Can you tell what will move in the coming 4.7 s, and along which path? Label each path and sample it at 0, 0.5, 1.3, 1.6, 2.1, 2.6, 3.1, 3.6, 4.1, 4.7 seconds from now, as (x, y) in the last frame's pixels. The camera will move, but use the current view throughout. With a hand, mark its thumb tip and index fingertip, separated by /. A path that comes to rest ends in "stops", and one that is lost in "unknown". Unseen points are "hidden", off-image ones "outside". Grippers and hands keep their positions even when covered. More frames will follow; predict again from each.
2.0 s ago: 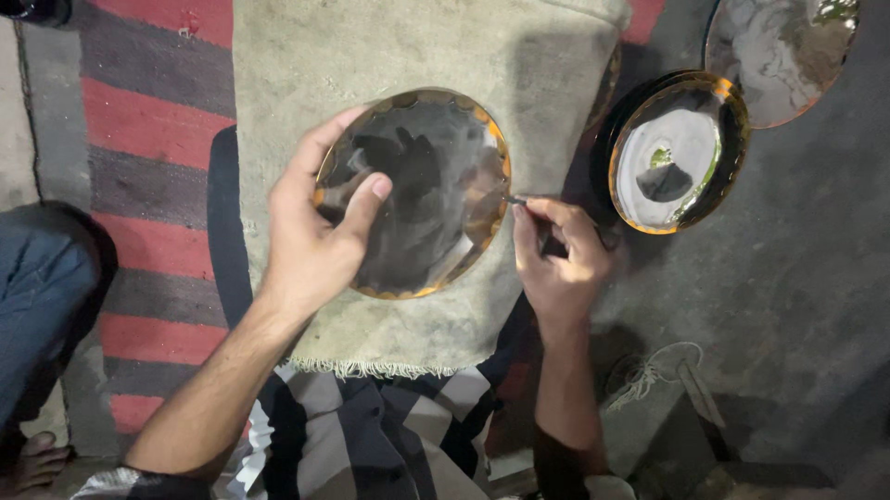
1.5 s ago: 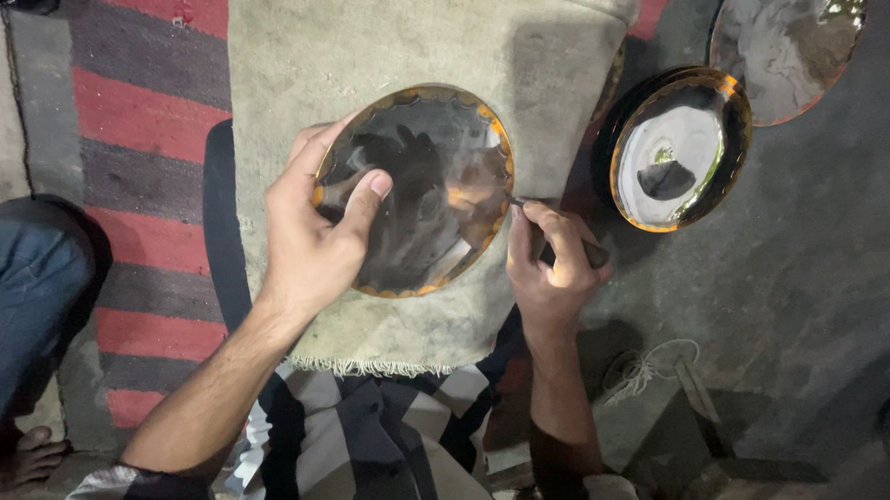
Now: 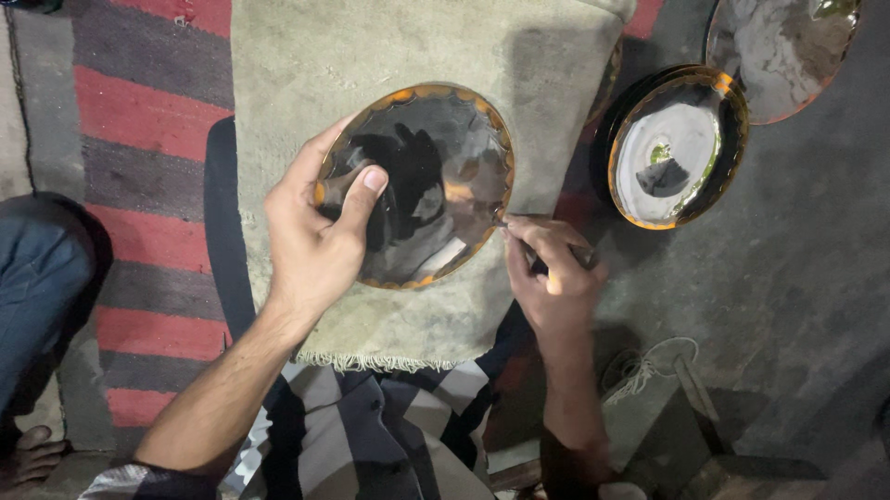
dark glass disc with amber rim: (416, 185) (413, 189) (411, 199) (409, 203) (411, 203) (420, 244) (412, 190) stops
red-handled glass cutter: (542, 239) (534, 259) (529, 265) (527, 270) (527, 270) (559, 249) (548, 221) (549, 227) (545, 230) (540, 248)
left hand: (378, 174)/(361, 120) (377, 178)/(358, 124) (370, 195)/(347, 148) (367, 205)/(341, 160) (369, 205)/(343, 161) (385, 229)/(369, 194) (386, 187)/(357, 121) (383, 183)/(355, 124) (381, 184)/(354, 127) (381, 190)/(352, 133)
right hand: (509, 229)/(515, 225) (503, 237)/(512, 238) (498, 248)/(506, 247) (497, 251)/(506, 252) (490, 259)/(496, 256) (532, 240)/(548, 235) (516, 208)/(528, 207) (513, 209)/(521, 210) (509, 221)/(517, 218) (504, 237)/(510, 235)

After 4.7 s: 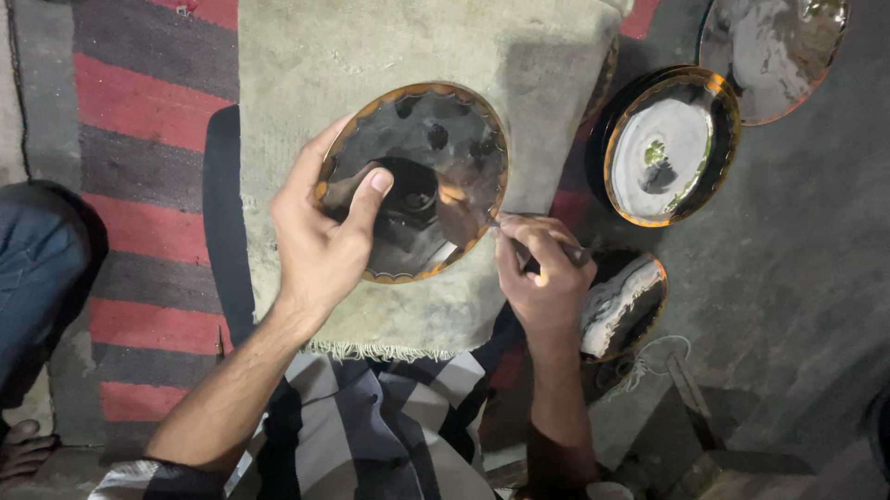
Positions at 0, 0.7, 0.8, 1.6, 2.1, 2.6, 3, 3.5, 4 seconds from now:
dark glass disc with amber rim: (412, 182) (410, 192) (410, 192) (406, 199) (404, 198) (409, 244) (410, 197) stops
red-handled glass cutter: (538, 239) (527, 250) (528, 251) (518, 262) (513, 269) (521, 247) (534, 249) (528, 238) (535, 240)
left hand: (382, 177)/(354, 120) (380, 190)/(348, 138) (378, 191)/(347, 139) (373, 204)/(336, 156) (369, 203)/(333, 156) (386, 240)/(357, 195) (372, 195)/(338, 131) stops
right hand: (503, 228)/(509, 226) (497, 232)/(505, 234) (496, 232)/(504, 235) (489, 248)/(498, 243) (481, 253)/(486, 251) (501, 246)/(513, 241) (509, 240)/(525, 233) (507, 222)/(516, 220) (505, 234)/(511, 233)

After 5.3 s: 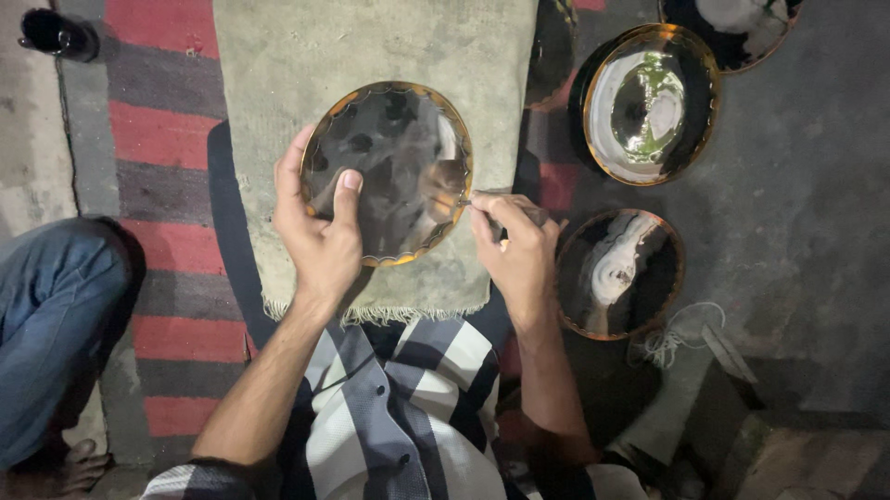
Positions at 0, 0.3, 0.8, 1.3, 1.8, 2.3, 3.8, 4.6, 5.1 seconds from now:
dark glass disc with amber rim: (387, 174) (381, 174) (393, 186) (397, 182) (396, 183) (392, 183) (565, 199) stops
dark glass disc with amber rim: (547, 53) (547, 53) (547, 53) (547, 53) (547, 53) (547, 53) (547, 53) (551, 48) (619, 119)
red-handled glass cutter: (508, 208) (497, 206) (530, 204) (510, 203) (512, 205) (508, 204) (629, 210) (579, 113) (729, 147)
left hand: (348, 174)/(309, 129) (347, 175)/(305, 131) (367, 172)/(334, 128) (362, 176)/(339, 130) (360, 176)/(335, 134) (355, 174)/(330, 132) (170, 159)/(105, 116) (239, 186)/(201, 156) (388, 228)/(370, 183)
right hand: (474, 208)/(477, 197) (468, 209)/(471, 197) (501, 196)/(518, 186) (486, 193)/(497, 187) (486, 195)/(492, 191) (484, 205)/(486, 193) (610, 171)/(633, 184) (575, 68)/(595, 85) (693, 74)/(716, 101)

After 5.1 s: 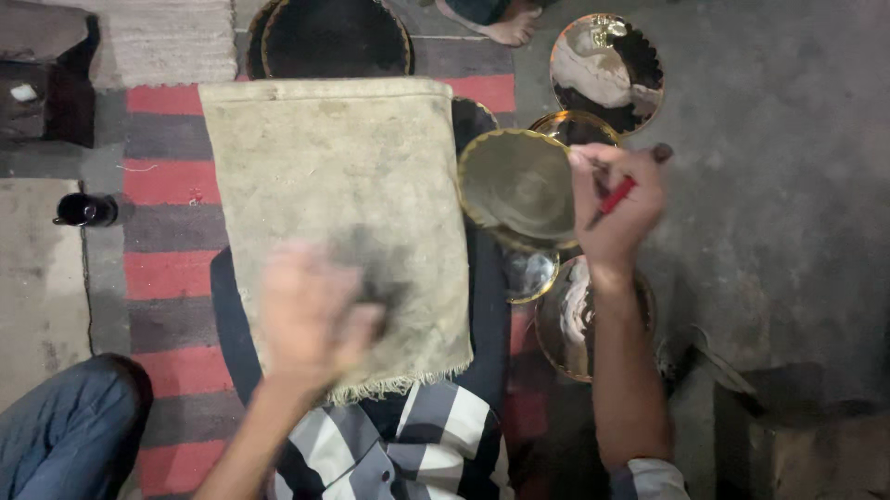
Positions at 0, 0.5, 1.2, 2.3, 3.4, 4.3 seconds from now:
dark glass disc with amber rim: (526, 189) (414, 264) (378, 252) (366, 220) (365, 213) (365, 212)
red-handled glass cutter: (620, 192) (524, 239) (415, 253) (478, 201) (475, 198) (480, 213)
left hand: (372, 309)/(350, 274) (423, 244)/(406, 179) (345, 238)/(336, 212) (344, 224)/(321, 184) stops
right hand: (577, 148)/(598, 162) (475, 212)/(507, 220) (375, 241)/(407, 244) (448, 201)/(451, 193) (449, 200)/(448, 196) (451, 210)/(455, 209)

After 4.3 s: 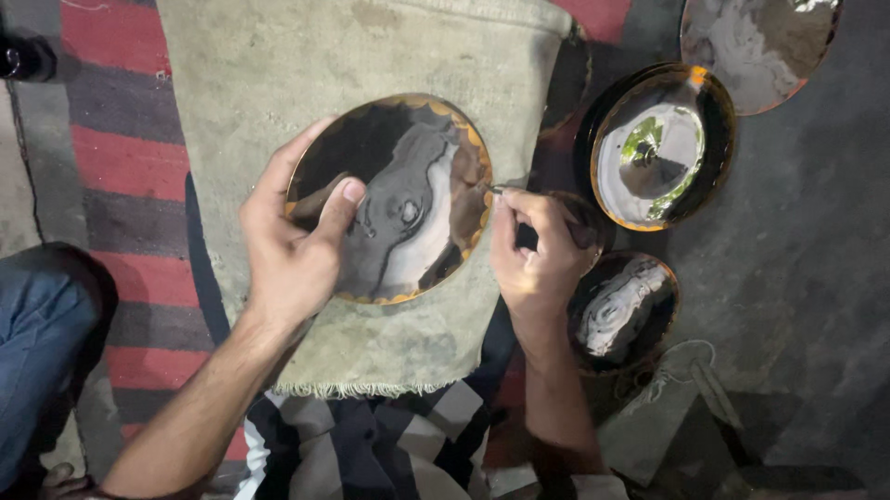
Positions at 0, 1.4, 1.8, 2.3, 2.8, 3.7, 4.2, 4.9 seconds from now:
red-handled glass cutter: (538, 212) (559, 215) (528, 230) (533, 232) (529, 241) (521, 249) (505, 261) (512, 269)
left hand: (357, 184)/(330, 124) (359, 184)/(330, 122) (360, 186)/(331, 123) (361, 185)/(333, 123) (359, 183)/(330, 125) (356, 188)/(326, 134) (349, 214)/(312, 165) (349, 214)/(311, 168)
right hand: (501, 194)/(508, 200) (520, 212)/(531, 204) (499, 215)/(510, 213) (498, 219)/(504, 223) (496, 229)/(503, 227) (494, 246)/(498, 242) (483, 249)/(493, 242) (482, 259)/(485, 259)

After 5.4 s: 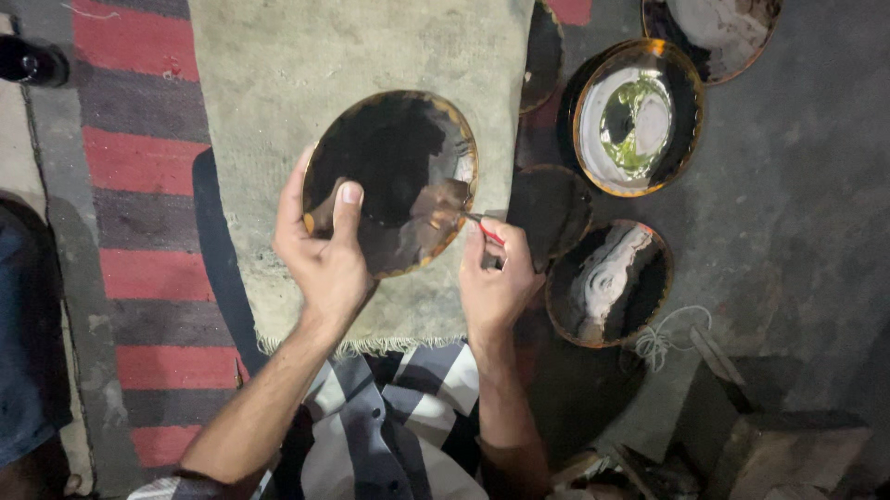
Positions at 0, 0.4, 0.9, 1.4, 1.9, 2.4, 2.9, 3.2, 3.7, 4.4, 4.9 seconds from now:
red-handled glass cutter: (496, 239) (498, 240) (498, 238) (524, 213) (508, 204) (514, 207) (508, 212) (502, 225) (507, 226) (499, 229) (508, 228)
right hand: (474, 226)/(484, 222) (472, 233)/(478, 227) (470, 237)/(476, 228) (501, 210)/(509, 203) (484, 193)/(490, 189) (483, 196)/(485, 196) (479, 205)/(483, 202) (479, 211)/(484, 204) (478, 217)/(482, 216) stops

